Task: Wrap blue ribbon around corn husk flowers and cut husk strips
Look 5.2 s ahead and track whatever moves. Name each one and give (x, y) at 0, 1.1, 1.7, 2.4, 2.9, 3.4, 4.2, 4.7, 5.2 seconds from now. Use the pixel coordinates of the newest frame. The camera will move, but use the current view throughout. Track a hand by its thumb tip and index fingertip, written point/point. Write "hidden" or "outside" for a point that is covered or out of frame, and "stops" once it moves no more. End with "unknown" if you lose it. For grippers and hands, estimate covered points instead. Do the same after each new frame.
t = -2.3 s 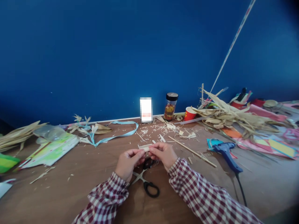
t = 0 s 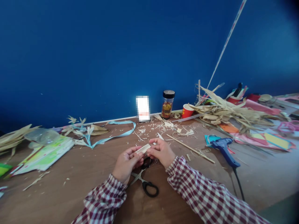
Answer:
black-handled scissors: (142, 178) (142, 178) (142, 166) (149, 145) (147, 146) (147, 147) (140, 164) (142, 159) (142, 160)
folded pale corn husk piece: (143, 150) (128, 143) (100, 140) (125, 142) (130, 145) (132, 145) (120, 143) stops
left hand: (144, 153)/(141, 148) (132, 147)/(132, 147) (110, 141)/(105, 143) (130, 144)/(129, 145) (133, 145)/(135, 148) (133, 146)/(135, 148) (123, 144)/(123, 144) stops
right hand: (147, 150)/(150, 143) (146, 161)/(148, 160) (149, 164)/(142, 161) (151, 153)/(150, 135) (150, 149)/(148, 141) (149, 150)/(147, 145) (142, 165)/(137, 165) (147, 157)/(138, 162) (147, 158)/(138, 163)

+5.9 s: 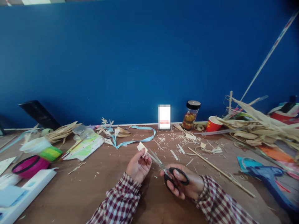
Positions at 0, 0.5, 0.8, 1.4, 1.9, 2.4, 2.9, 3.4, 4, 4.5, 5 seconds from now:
black-handled scissors: (167, 171) (168, 171) (167, 172) (168, 170) (169, 170) (169, 170) (169, 170) (169, 170) (168, 168) (168, 166) (173, 162)
right hand: (174, 171)/(162, 174) (174, 171)/(162, 175) (174, 172)/(162, 176) (176, 169)/(162, 174) (177, 169)/(163, 173) (177, 168)/(163, 172) (177, 169)/(163, 172) (176, 168)/(163, 172) (174, 167)/(164, 170) (174, 165)/(165, 171) (171, 166)/(167, 164)

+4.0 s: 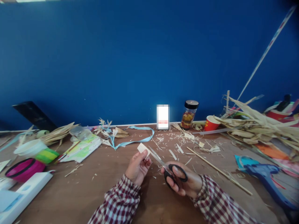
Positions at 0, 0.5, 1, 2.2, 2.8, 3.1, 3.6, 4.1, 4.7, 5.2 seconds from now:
black-handled scissors: (167, 168) (167, 166) (171, 162) (161, 192) stops
folded pale corn husk piece: (143, 150) (144, 150) (138, 147) (160, 158) (156, 157) (162, 164) (162, 166) (165, 157) (163, 159) (163, 160)
left hand: (147, 151)/(146, 154) (147, 151)/(146, 153) (142, 148)/(141, 150) (163, 165)/(161, 166) (157, 158)/(156, 159) (161, 163)/(161, 167) (162, 163)/(160, 170) (162, 163)/(161, 159) (161, 162)/(160, 162) (162, 162)/(160, 164)
right hand: (173, 167)/(163, 171) (172, 165)/(164, 171) (170, 166)/(166, 164) (164, 166)/(165, 168) (181, 152)/(177, 150) (170, 163)/(169, 154) (166, 170)/(164, 166) (168, 161)/(168, 162) stops

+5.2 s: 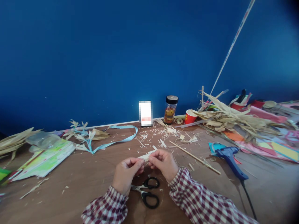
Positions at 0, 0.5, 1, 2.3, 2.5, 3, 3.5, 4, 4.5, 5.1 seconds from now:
black-handled scissors: (143, 190) (143, 190) (143, 190) (141, 191) (141, 190) (143, 182) (141, 169) (142, 172) (143, 170) (145, 169)
folded pale corn husk piece: (145, 158) (146, 159) (148, 162) (127, 149) (120, 146) (109, 144) (117, 147) (121, 148) stops
left hand: (143, 160)/(142, 163) (144, 160)/(138, 152) (147, 161)/(144, 156) (129, 152)/(128, 153) (123, 149)/(121, 148) (114, 146)/(111, 147) (119, 149)/(118, 152) (123, 150)/(122, 151) stops
right hand: (149, 158)/(151, 158) (150, 157)/(155, 152) (150, 160)/(155, 154) (142, 185)/(145, 177) (142, 201)/(145, 186) (152, 190)/(142, 181) (142, 179)/(138, 168) (146, 173)/(137, 174) (148, 170)/(138, 173) (150, 167)/(139, 172)

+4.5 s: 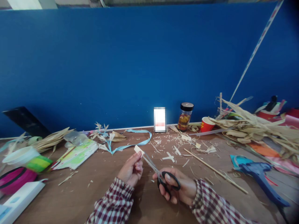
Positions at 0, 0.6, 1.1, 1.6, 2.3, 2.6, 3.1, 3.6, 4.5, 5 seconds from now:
black-handled scissors: (160, 175) (161, 173) (161, 173) (166, 166) (158, 191) (155, 194) (157, 196) stops
folded pale corn husk piece: (139, 151) (138, 151) (139, 151) (136, 149) (143, 153) (147, 154) (157, 163) (153, 159) (160, 163) (161, 163)
left hand: (141, 154)/(139, 154) (141, 153)/(138, 154) (142, 153)/(138, 155) (139, 152)/(135, 153) (146, 156)/(145, 155) (151, 159)/(149, 161) (159, 166)/(157, 170) (156, 163)/(154, 163) (160, 168)/(159, 160) (158, 165)/(159, 163)
right hand: (165, 175)/(154, 177) (167, 172)/(155, 176) (166, 170)/(156, 174) (165, 170)/(160, 167) (167, 205)/(156, 186) (157, 187)/(156, 182) (167, 165)/(167, 169) (182, 151)/(178, 150) (164, 165)/(162, 162) (166, 161)/(165, 162)

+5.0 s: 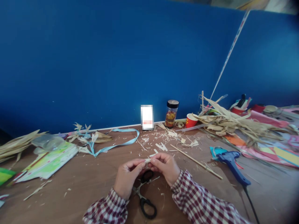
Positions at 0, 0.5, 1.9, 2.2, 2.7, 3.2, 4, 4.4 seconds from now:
folded pale corn husk piece: (148, 161) (147, 161) (150, 164) (151, 165) (148, 168) (149, 170) (137, 158) (123, 151)
left hand: (144, 163)/(145, 161) (145, 163)/(144, 165) (147, 165)/(144, 157) (149, 167)/(146, 160) (150, 171)/(149, 168) (151, 174)/(148, 175) (140, 161)/(138, 162) (125, 152)/(124, 151)
right hand: (151, 159)/(151, 160) (151, 160)/(151, 161) (153, 161)/(157, 155) (152, 165)/(155, 158) (151, 165)/(154, 159) (152, 163)/(154, 157) (145, 178)/(148, 176) (145, 206)/(146, 191)

